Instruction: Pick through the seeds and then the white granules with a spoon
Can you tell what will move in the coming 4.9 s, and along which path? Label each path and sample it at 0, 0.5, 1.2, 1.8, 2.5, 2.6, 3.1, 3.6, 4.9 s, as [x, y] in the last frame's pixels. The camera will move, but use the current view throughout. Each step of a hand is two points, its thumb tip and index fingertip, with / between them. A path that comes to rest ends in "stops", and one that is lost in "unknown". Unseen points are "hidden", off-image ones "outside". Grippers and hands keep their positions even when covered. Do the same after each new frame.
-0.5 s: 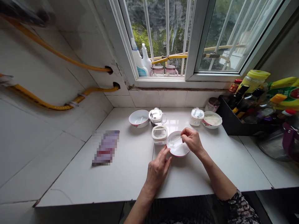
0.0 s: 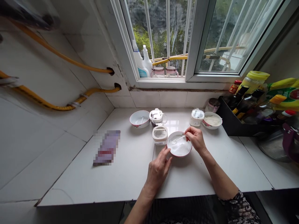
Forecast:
small white plastic spoon: [179, 139] [180, 138] [170, 129] [183, 137] [180, 138] [180, 138] [179, 138] [179, 139] [165, 134]
right hand: [187, 134]/[185, 136] [187, 133]/[186, 136] [177, 130]/[175, 130] [189, 133]/[188, 136] [188, 134]/[186, 136] [188, 133]/[187, 135] [188, 134]/[186, 135] [187, 134]/[186, 135] [174, 135]/[170, 137]

